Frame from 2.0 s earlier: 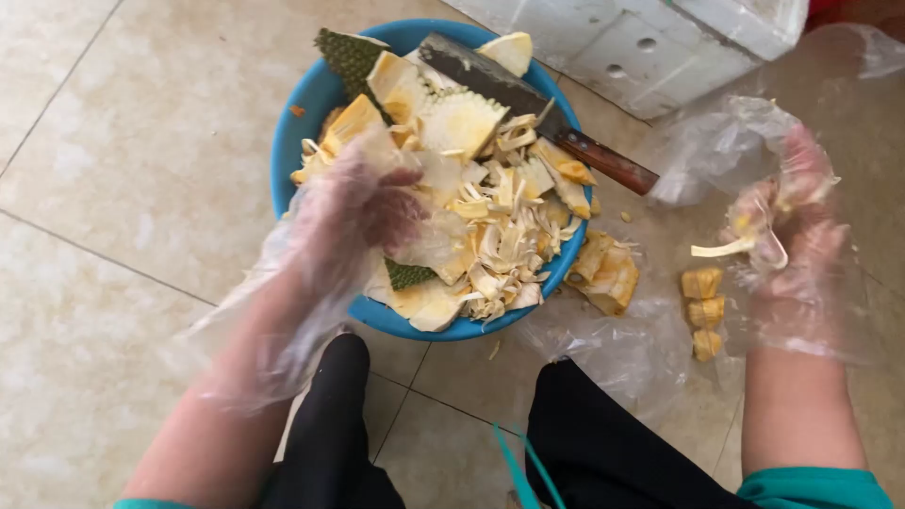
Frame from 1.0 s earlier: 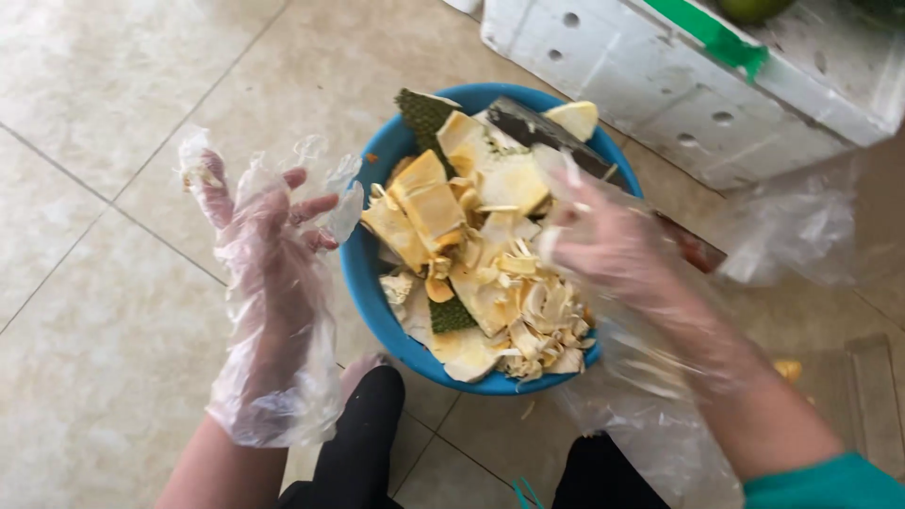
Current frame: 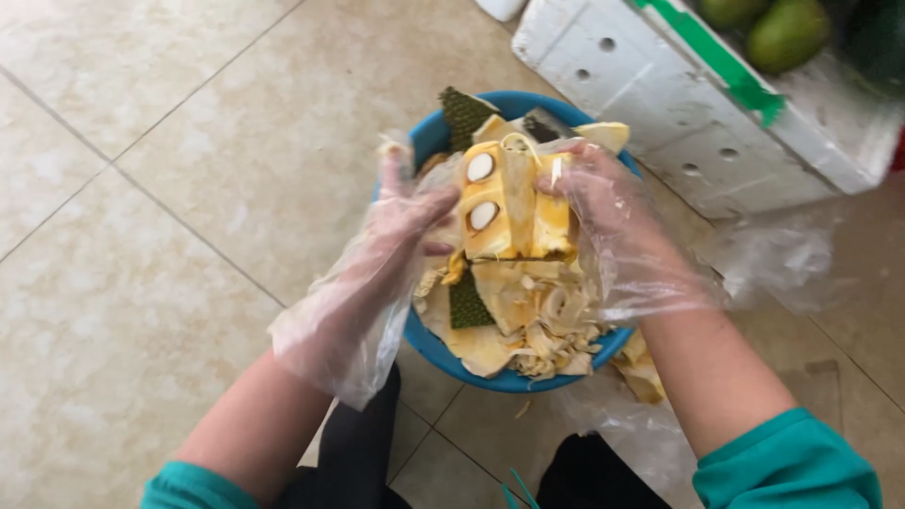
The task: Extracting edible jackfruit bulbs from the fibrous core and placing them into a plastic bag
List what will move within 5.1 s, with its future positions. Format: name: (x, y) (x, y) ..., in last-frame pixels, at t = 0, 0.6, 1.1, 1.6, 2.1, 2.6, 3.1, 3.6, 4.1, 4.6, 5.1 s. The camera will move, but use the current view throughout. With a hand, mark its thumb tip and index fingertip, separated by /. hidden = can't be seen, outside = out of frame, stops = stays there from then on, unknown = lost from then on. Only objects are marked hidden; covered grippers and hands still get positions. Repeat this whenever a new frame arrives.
cleaver with wooden handle: (549, 130) (549, 130) (549, 130) (549, 130) (649, 196) (602, 286) (572, 306) (524, 300) (529, 284) (520, 293) (541, 275)
yellow jackfruit chunk: (515, 202) (630, 239) (585, 300) (549, 287) (505, 262) (555, 225) (534, 224) (554, 221) (538, 216) stops
left hand: (461, 188)/(392, 151) (590, 170)/(560, 188) (569, 235)/(553, 225) (488, 284)/(514, 261) (441, 245)/(475, 239) (487, 218)/(437, 189) (501, 284)/(440, 180) (500, 282)/(463, 201) (486, 290)/(459, 212) (490, 283)/(459, 198) (488, 282)/(462, 202)
right hand: (528, 188)/(550, 152) (547, 184)/(549, 189) (550, 275)/(551, 249) (681, 254)/(676, 187) (659, 258)/(668, 238) (605, 372)/(600, 354) (578, 395)/(577, 339) (557, 382)/(546, 328) (559, 321)/(539, 308) (543, 374)/(533, 317) (565, 335)/(585, 308)

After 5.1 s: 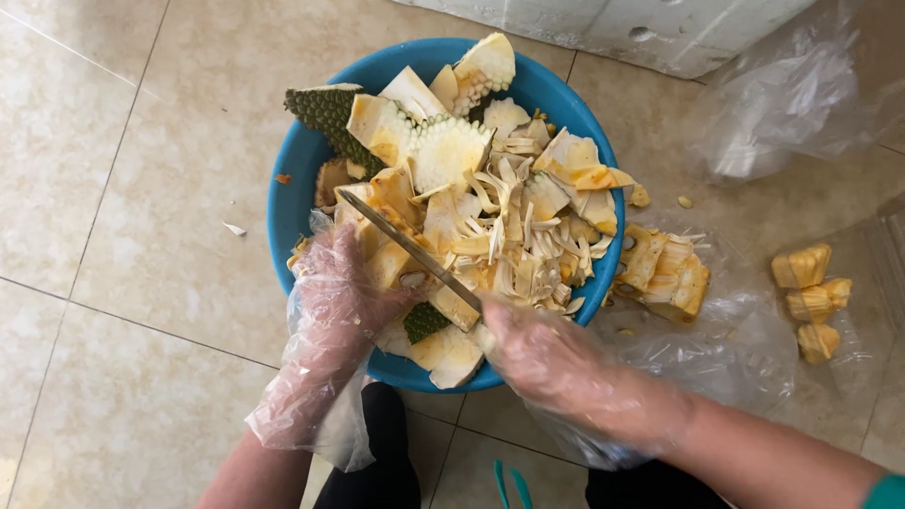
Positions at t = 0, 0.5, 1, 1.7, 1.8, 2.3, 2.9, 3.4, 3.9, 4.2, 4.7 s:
cleaver with wooden handle: (447, 279) (438, 274) (463, 294) (487, 318) (481, 309) (504, 312) (551, 196) (462, 110) (484, 177) stops
yellow jackfruit chunk: (382, 229) (378, 241) (382, 243) (379, 254) (376, 249) (384, 253) (378, 263) (390, 276) (369, 268) (368, 275) (372, 293)
left hand: (423, 290)/(360, 215) (425, 289)/(359, 228) (419, 293)/(357, 234) (416, 298)/(362, 240) (411, 299)/(359, 236) (406, 296)/(349, 241) (381, 284)/(364, 192) (386, 304)/(358, 269) (396, 302)/(368, 241) (392, 289)/(358, 230) (388, 320)/(346, 247)
right hand: (522, 318)/(503, 303) (483, 327)/(478, 331) (500, 328)/(509, 341) (518, 325)/(537, 348) (517, 332)/(537, 345) (539, 336)/(541, 362) (587, 266)/(589, 210) (525, 181)/(517, 153) (379, 268)/(386, 251) (425, 347)/(442, 342) (475, 277)/(449, 205)

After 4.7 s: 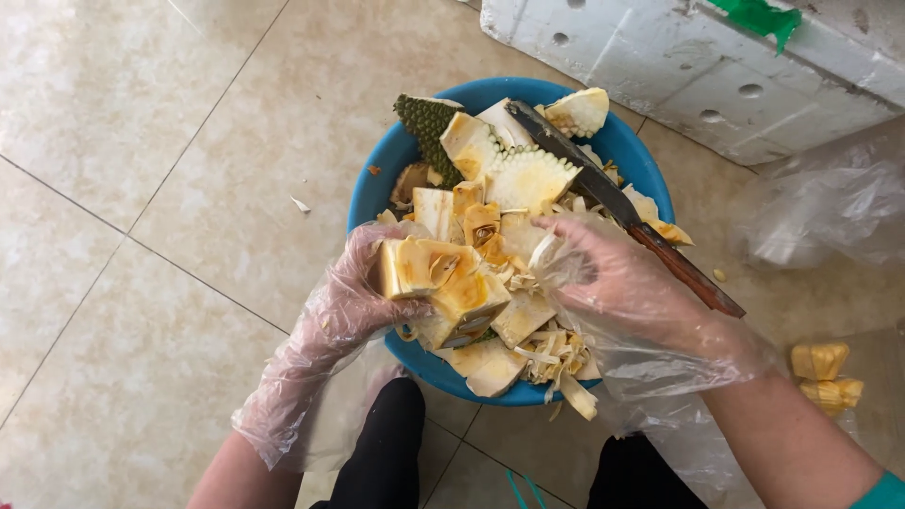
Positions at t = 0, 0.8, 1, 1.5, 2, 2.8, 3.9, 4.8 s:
yellow jackfruit chunk: (441, 286) (481, 257) (477, 248) (481, 248) (495, 302) (442, 272) (446, 220) (437, 223)
yellow jackfruit piece with fibres: hidden hidden hidden hidden (574, 295) (567, 223) (567, 182) (567, 182)
left hand: (452, 312)/(426, 239) (449, 253)/(432, 220) (465, 260)/(433, 223) (480, 273)/(459, 224) (460, 278)/(496, 281) (421, 240)/(447, 211) (466, 226)/(435, 198) (400, 215)/(444, 188)
right hand: (540, 291)/(528, 223) (562, 220)/(536, 201) (510, 302)/(538, 164) (510, 293)/(510, 199) (608, 295)/(533, 216) (584, 276)/(576, 170) (479, 279)/(502, 173) (528, 277)/(528, 205)

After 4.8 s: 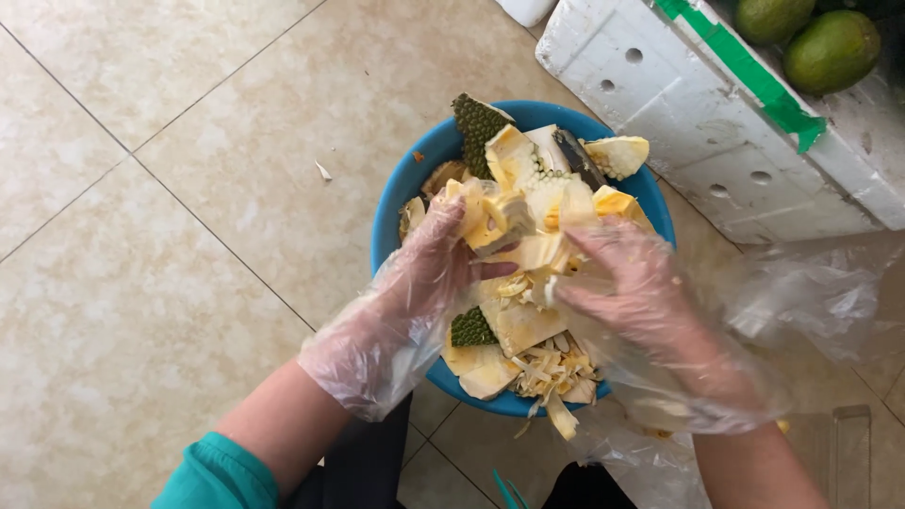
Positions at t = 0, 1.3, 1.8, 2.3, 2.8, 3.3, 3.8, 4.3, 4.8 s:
yellow jackfruit chunk: (484, 219) (523, 243) (540, 271) (541, 286) (524, 287) (521, 283) (529, 304) (532, 313) (537, 284)
left hand: (457, 203)/(494, 190) (530, 271)/(516, 198) (532, 310)/(502, 199) (516, 289)/(498, 218) (528, 261)/(538, 235) (525, 276)/(558, 269) (522, 286)/(536, 285) (543, 318)/(552, 285) (540, 311)/(540, 256)
right hand: (556, 290)/(568, 224) (547, 305)/(549, 228) (710, 250)/(654, 224) (595, 257)/(588, 245) (598, 265)/(574, 255) (579, 284)/(574, 253) (569, 289)/(562, 293) (600, 296)/(578, 278) (577, 296)/(564, 264)

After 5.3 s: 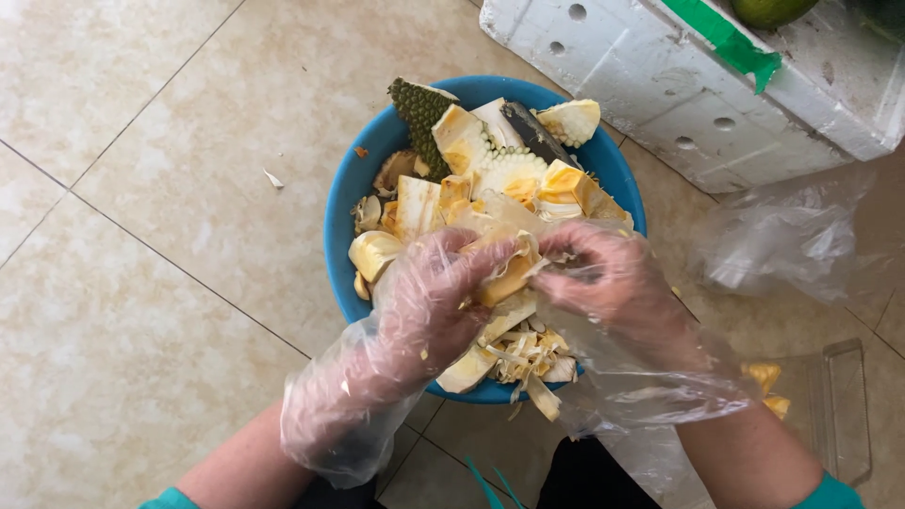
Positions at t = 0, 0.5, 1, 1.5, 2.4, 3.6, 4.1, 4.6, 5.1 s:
yellow jackfruit chunk: (506, 269) (472, 250) (462, 226) (476, 228) (492, 254) (480, 247) (489, 264) (491, 267) (494, 276)
left hand: (488, 297)/(514, 243) (494, 269)/(485, 217) (468, 237)/(465, 191) (487, 260)/(462, 205) (502, 285)/(473, 221) (476, 243)/(456, 202) (483, 271)/(469, 202) (467, 255)/(464, 198) (521, 316)/(496, 219)
right hand: (524, 277)/(521, 254) (562, 245)/(555, 237) (537, 259)/(537, 250) (527, 256)/(515, 258) (515, 266)/(498, 254) (524, 270)/(523, 229) (523, 277)/(517, 240) (524, 274)/(515, 249) (538, 298)/(529, 269)

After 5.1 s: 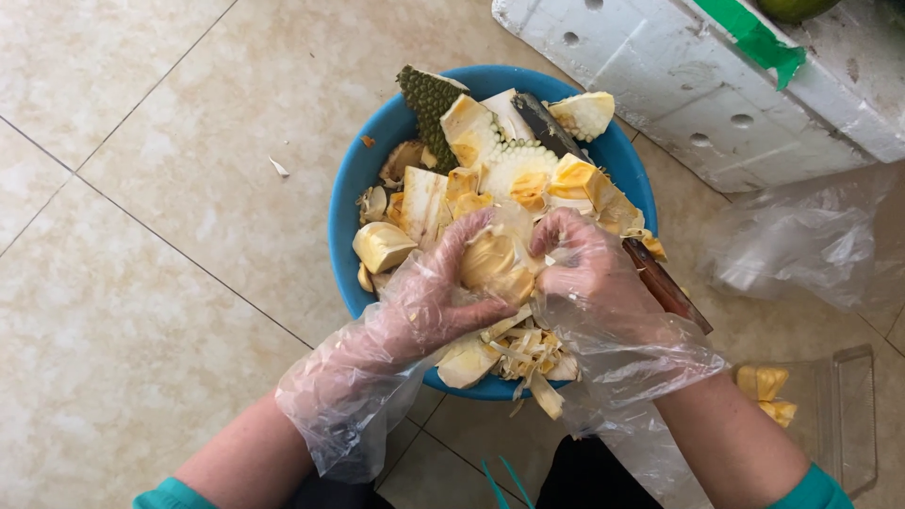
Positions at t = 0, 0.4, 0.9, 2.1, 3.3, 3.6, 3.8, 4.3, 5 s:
yellow jackfruit chunk: (498, 266) (490, 277) (497, 270) (479, 300) (477, 262) (480, 264) (478, 264) (477, 276) (465, 284)
left hand: (523, 306)/(501, 208) (488, 257)/(494, 209) (468, 253)/(504, 209) (480, 272)/(505, 271) (448, 239)/(500, 241) (454, 243)/(503, 249) (453, 240)/(508, 253) (463, 240)/(485, 261) (436, 264)/(467, 244)
right hand: (541, 290)/(533, 260) (542, 295)/(529, 270) (542, 284)/(530, 255) (531, 269)/(501, 243) (514, 281)/(515, 267) (527, 284)/(516, 266) (517, 286)/(511, 275) (543, 272)/(535, 275) (569, 250)/(558, 243)

